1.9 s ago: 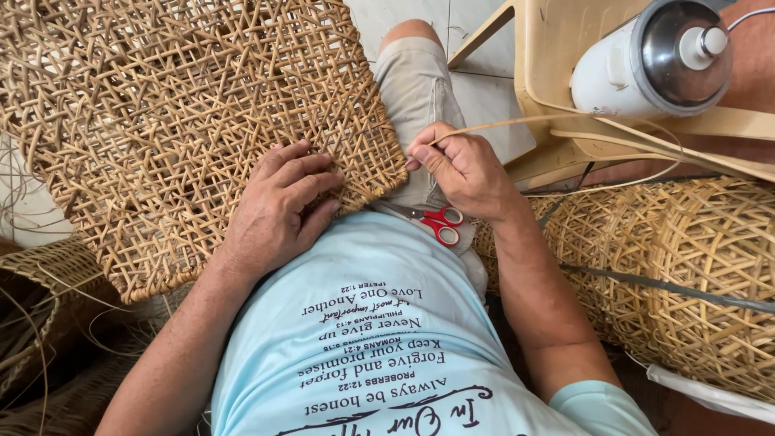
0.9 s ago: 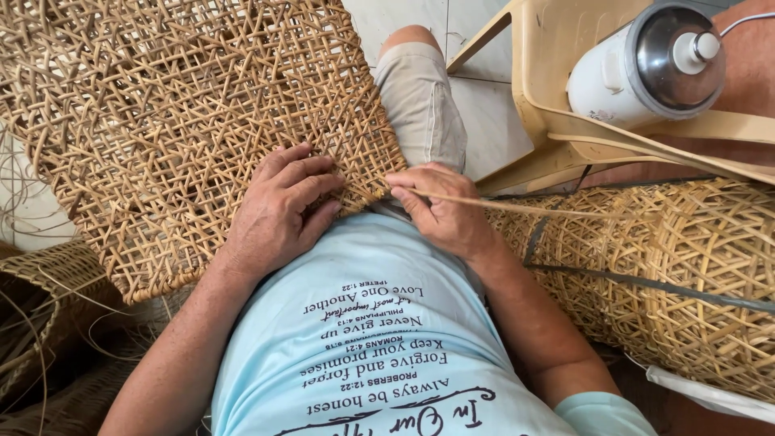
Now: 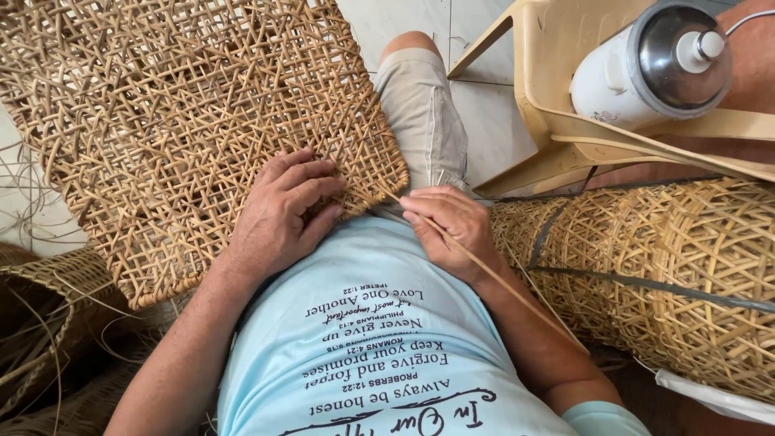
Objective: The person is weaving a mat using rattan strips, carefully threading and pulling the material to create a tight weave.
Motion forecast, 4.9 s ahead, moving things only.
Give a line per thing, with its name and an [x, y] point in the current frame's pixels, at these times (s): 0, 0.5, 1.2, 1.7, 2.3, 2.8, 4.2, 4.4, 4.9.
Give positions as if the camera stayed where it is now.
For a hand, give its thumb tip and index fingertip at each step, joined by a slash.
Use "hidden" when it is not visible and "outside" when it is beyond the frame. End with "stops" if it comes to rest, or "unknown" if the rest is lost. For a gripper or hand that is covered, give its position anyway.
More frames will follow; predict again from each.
square woven rattan mat: [186, 109] [180, 114] [174, 120] stops
long thin rattan strip: [515, 292] [527, 261] [521, 262] [482, 240] [488, 234] [493, 279] [492, 308] [492, 309] [499, 301]
red-handled scissors: [387, 212] [387, 212] [416, 222] [431, 226] [436, 226] [449, 213] [400, 233] [401, 233] [417, 215]
left hand: [344, 210]/[343, 185] [365, 209]/[367, 193] [367, 229]/[370, 204] [364, 211]/[364, 202] [370, 209]/[371, 196] [384, 224]/[387, 213] [390, 215]/[388, 202] [391, 216]/[390, 204] [385, 212]/[385, 193]
right hand: [407, 211]/[400, 204] [413, 220]/[407, 211] [400, 239]/[393, 228] [425, 232]/[431, 222] [457, 240]/[457, 229] [437, 252]/[428, 219] [388, 282]/[406, 255] [386, 278]/[407, 256] [405, 266]/[404, 249]

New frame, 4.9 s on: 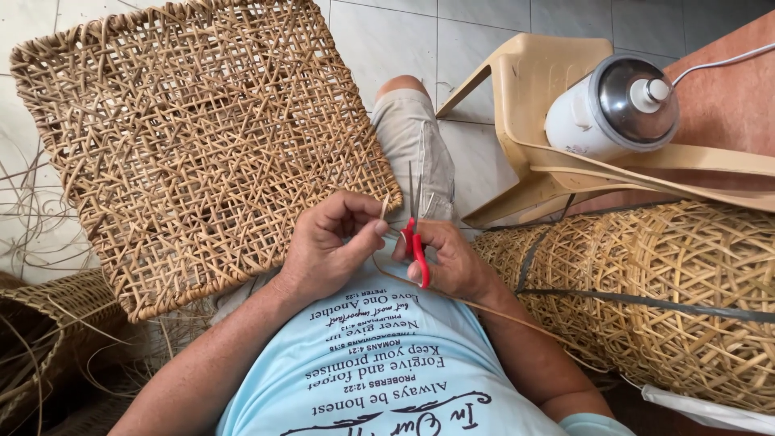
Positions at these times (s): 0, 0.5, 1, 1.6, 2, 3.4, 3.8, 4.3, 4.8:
long thin rattan strip: [490, 310] [484, 304] [453, 326] [464, 327] [464, 313] [475, 270] [486, 269] [508, 308] [517, 288]
red-handled scissors: [413, 230] [399, 237] [402, 228] [405, 231] [427, 237] [416, 239] stops
left hand: [383, 228]/[383, 211] [373, 219]/[380, 212] [381, 224]/[388, 221] [384, 230]/[388, 224] [355, 206]/[364, 183] [323, 194]/[321, 168] [326, 197]/[322, 180] [358, 217]/[365, 199] [356, 231]/[374, 218]
right hand: [403, 277]/[401, 263] [384, 275]/[402, 248] [387, 260]/[415, 232] [389, 260]/[417, 238] [430, 254]/[449, 251] [432, 249]/[434, 243] [421, 245]/[424, 226] [390, 223]/[386, 222] [392, 226]/[397, 239]

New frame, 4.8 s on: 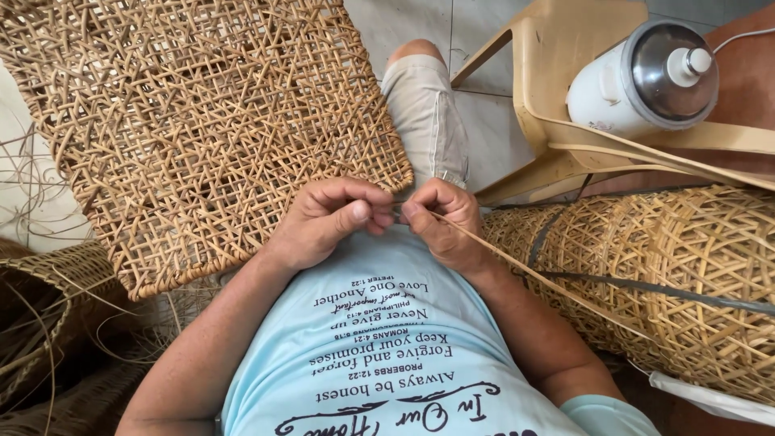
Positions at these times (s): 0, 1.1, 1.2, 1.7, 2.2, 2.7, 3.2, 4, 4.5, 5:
square woven rattan mat: [190, 107] [190, 107] [190, 107] [217, 105] [231, 104] [226, 100] [230, 105] [231, 113] [234, 112] [226, 115]
long thin rattan strip: [533, 274] [534, 303] [544, 299] [552, 209] [550, 233] [548, 325] [532, 313] [571, 217] [564, 259] [549, 285]
left hand: [364, 209]/[384, 196] [371, 215]/[388, 204] [360, 217]/[374, 183] [149, 175]/[44, 165] [167, 181]/[67, 144] [340, 247]/[336, 199] [368, 250]/[370, 245] [347, 224]/[345, 191] stops
right hand: [402, 205]/[408, 218] [412, 217]/[415, 226] [418, 200]/[418, 209] [415, 126]/[403, 120] [420, 147]/[409, 143] [402, 222]/[396, 221] [392, 270]/[380, 262] [445, 183]/[436, 180] [439, 186]/[433, 180] [430, 196]/[428, 189]

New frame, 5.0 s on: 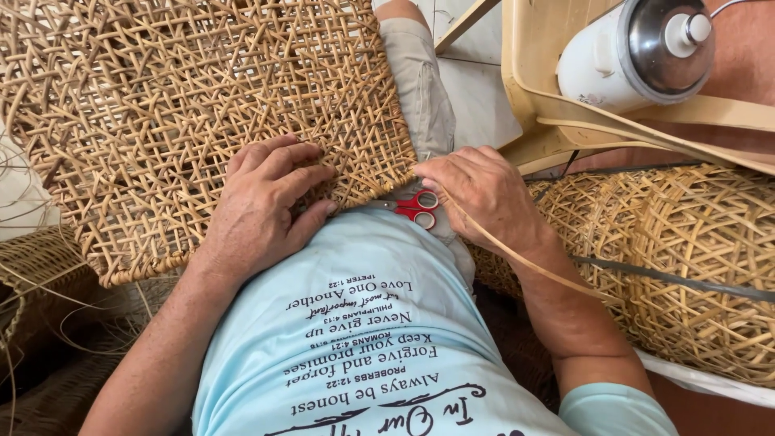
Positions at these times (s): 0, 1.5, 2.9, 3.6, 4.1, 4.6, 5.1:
square woven rattan mat: [194, 85] [195, 83] [198, 80] [197, 74] [204, 71] [211, 66] [223, 70]
long thin rattan strip: [545, 272] [588, 116] [585, 116] [591, 123] [583, 127] [573, 166] [565, 180]
left hand: [335, 207]/[332, 174] [337, 207]/[334, 175] [339, 208]/[335, 173] [375, 173]/[369, 161] [380, 162]/[365, 159] [363, 157]/[352, 160] [360, 162]/[349, 160]
right hand: [423, 179]/[420, 172] [445, 143]/[428, 150] [429, 146]/[418, 149] [433, 150]/[419, 152] [430, 150]/[416, 151] [415, 168]/[407, 160] [419, 170]/[410, 164]

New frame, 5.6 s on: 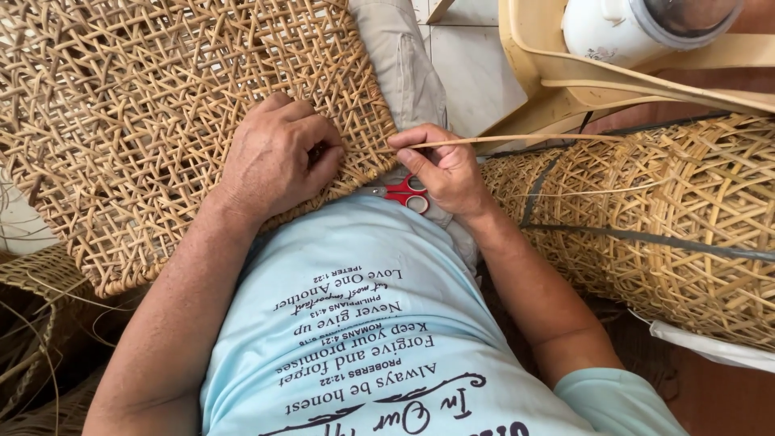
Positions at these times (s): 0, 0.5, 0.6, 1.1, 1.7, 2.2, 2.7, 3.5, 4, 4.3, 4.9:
square woven rattan mat: [176, 75] [169, 74] [165, 75] [161, 83] [162, 83] [162, 85] [166, 81] [162, 79] stops
long thin rattan strip: [563, 136] [576, 87] [580, 88] [573, 92] [573, 85] [571, 50] [564, 46] [562, 44] [575, 46] [574, 52] [571, 89]
left hand: [338, 153]/[326, 149] [337, 154]/[330, 149] [338, 154]/[331, 149] [339, 157]/[332, 151] [339, 158]/[334, 150] [340, 158]/[334, 152] [340, 159]/[334, 154] [342, 160]/[339, 154] [343, 162]/[339, 154] [344, 162]/[340, 154] [356, 161]/[363, 145]
right hand: [401, 150]/[392, 140] [430, 128]/[416, 131] [451, 121]/[436, 125] [421, 137]/[414, 142] [422, 131]/[416, 139] [424, 120]/[414, 128] [419, 124]/[410, 129] [421, 125]/[410, 130] [431, 118]/[419, 124] [429, 117]/[417, 123] [421, 120]/[407, 120]

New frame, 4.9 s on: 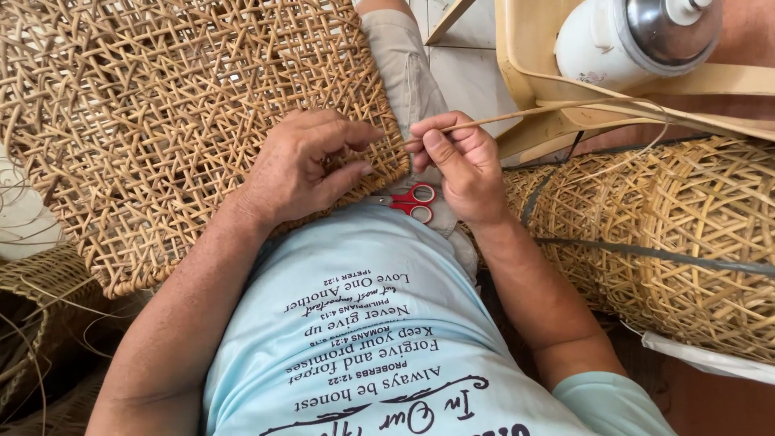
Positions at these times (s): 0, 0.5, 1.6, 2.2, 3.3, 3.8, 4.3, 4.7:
square woven rattan mat: [185, 85] [186, 83] [170, 80] [179, 88] [182, 78] [182, 79] [181, 78] [184, 89]
long thin rattan strip: [569, 104] [559, 120] [542, 257] [557, 115] [569, 87] [562, 104] [545, 120] [546, 115]
left hand: [367, 166]/[373, 151] [371, 175]/[377, 167] [359, 158]/[361, 135] [359, 159]/[360, 133] [359, 157]/[359, 135] [365, 161]/[363, 142] [367, 158]/[359, 152] [358, 144]/[347, 141]
right hand: [429, 129]/[415, 129] [408, 143]/[394, 140] [409, 165]/[398, 159] [409, 148]/[395, 143] [417, 136]/[407, 134] [405, 144]/[396, 137] [400, 151]/[393, 143] [397, 160]/[391, 148]

